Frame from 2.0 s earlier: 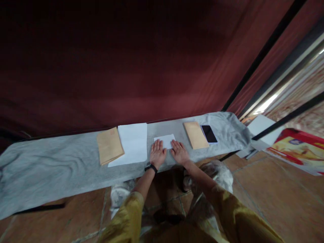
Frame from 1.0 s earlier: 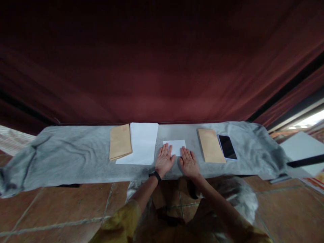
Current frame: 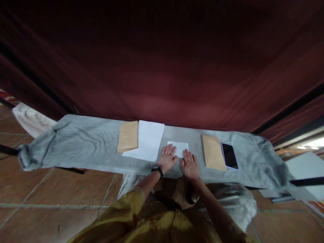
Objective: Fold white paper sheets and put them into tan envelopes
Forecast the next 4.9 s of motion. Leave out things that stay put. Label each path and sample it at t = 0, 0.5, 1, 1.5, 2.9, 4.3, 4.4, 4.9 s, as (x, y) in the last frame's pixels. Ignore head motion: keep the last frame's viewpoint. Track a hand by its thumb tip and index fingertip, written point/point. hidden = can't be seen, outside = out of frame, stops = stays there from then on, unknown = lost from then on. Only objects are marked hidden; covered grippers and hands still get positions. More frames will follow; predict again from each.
left hand: (177, 157)/(175, 148) (177, 157)/(176, 147) (176, 157)/(176, 148) (176, 157)/(176, 149) (177, 158)/(176, 149) (128, 141)/(121, 136) (144, 143)/(140, 136) (179, 154)/(174, 145)
right hand: (183, 160)/(184, 152) (183, 160)/(184, 151) (183, 160)/(184, 151) (183, 160)/(184, 151) (181, 153)/(183, 145) (175, 155)/(174, 148) (175, 156)/(173, 148) (180, 154)/(180, 145)

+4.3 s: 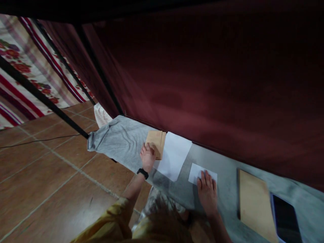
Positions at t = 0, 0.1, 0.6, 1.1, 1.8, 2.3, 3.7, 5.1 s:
left hand: (156, 151)/(152, 144) (169, 157)/(167, 149) (204, 184)/(200, 170) (207, 191)/(208, 177) (203, 182)/(205, 171) (202, 179)/(199, 166) (203, 182)/(205, 172) (199, 174)/(200, 166)
right hand: (200, 184)/(199, 174) (199, 183)/(198, 173) (206, 184)/(207, 173) (209, 183)/(209, 174) (207, 181)/(210, 172) (210, 182)/(218, 175) (206, 196)/(210, 184) (204, 197)/(208, 185)

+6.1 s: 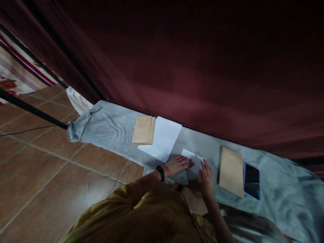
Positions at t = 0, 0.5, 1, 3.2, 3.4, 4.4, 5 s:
tan envelope: (142, 130) (142, 130) (142, 130) (141, 129) (139, 130) (164, 132) (178, 140)
left hand: (185, 168)/(188, 167) (187, 176)/(191, 166) (190, 179)/(191, 165) (142, 134)/(134, 132) (140, 131)/(139, 132) (164, 141)/(162, 137) (177, 150)/(176, 145)
right hand: (201, 173)/(201, 162) (192, 170)/(193, 161) (192, 169)/(196, 160) (189, 170)/(192, 160) (188, 169)/(192, 160) (189, 169)/(192, 160) (188, 161)/(186, 158)

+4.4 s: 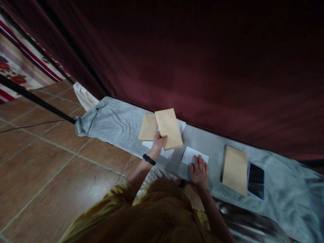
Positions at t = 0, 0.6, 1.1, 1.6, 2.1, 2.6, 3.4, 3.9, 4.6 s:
tan envelope: (169, 128) (182, 137) (183, 143) (190, 142) (193, 157) (193, 159) (194, 164) (196, 166) (195, 168)
left hand: (168, 137)/(166, 133) (181, 147)/(180, 141) (180, 146)/(178, 144) (184, 151)/(180, 151) (191, 170)/(201, 155) (191, 169)/(202, 156) (190, 176)/(203, 162) (188, 175)/(199, 158) (188, 177)/(199, 161)
right hand: (192, 166)/(195, 157) (191, 157)/(189, 155) (190, 158)/(189, 156) (200, 158)/(198, 156) (208, 166)/(203, 162) (210, 165)/(209, 163) (207, 169)/(202, 166) (211, 172)/(204, 170) (211, 182)/(207, 176)

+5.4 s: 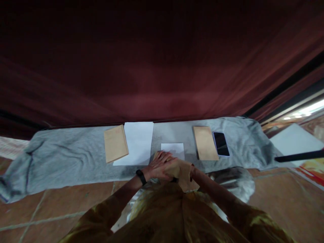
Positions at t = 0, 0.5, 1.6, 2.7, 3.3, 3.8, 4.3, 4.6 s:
tan envelope: (174, 167) (172, 162) (138, 148) stops
left hand: (171, 180)/(176, 160) (168, 169)/(174, 153) (176, 162)/(173, 149) (180, 165)/(179, 154) (180, 165)/(179, 154) (177, 159)/(177, 150) (176, 154)/(174, 145) (176, 154)/(175, 144)

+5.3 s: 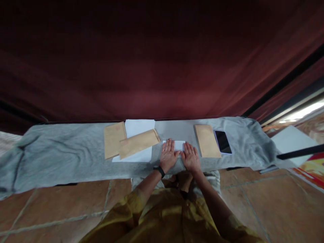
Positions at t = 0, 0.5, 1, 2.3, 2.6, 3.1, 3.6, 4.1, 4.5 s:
left hand: (178, 152)/(174, 142) (171, 154)/(169, 144) (170, 159)/(168, 150) (167, 151)/(167, 143) (170, 154)/(172, 146) (174, 156)/(171, 145) (172, 157)/(171, 146) (173, 159)/(173, 149) (176, 155)/(173, 145)
right hand: (182, 153)/(184, 145) (172, 150)/(172, 142) (183, 153)/(184, 145) (188, 146)/(187, 145) (185, 146)/(185, 140) (179, 154)/(180, 145) (180, 155)/(184, 145) (177, 156)/(179, 147) (181, 158)/(184, 148)

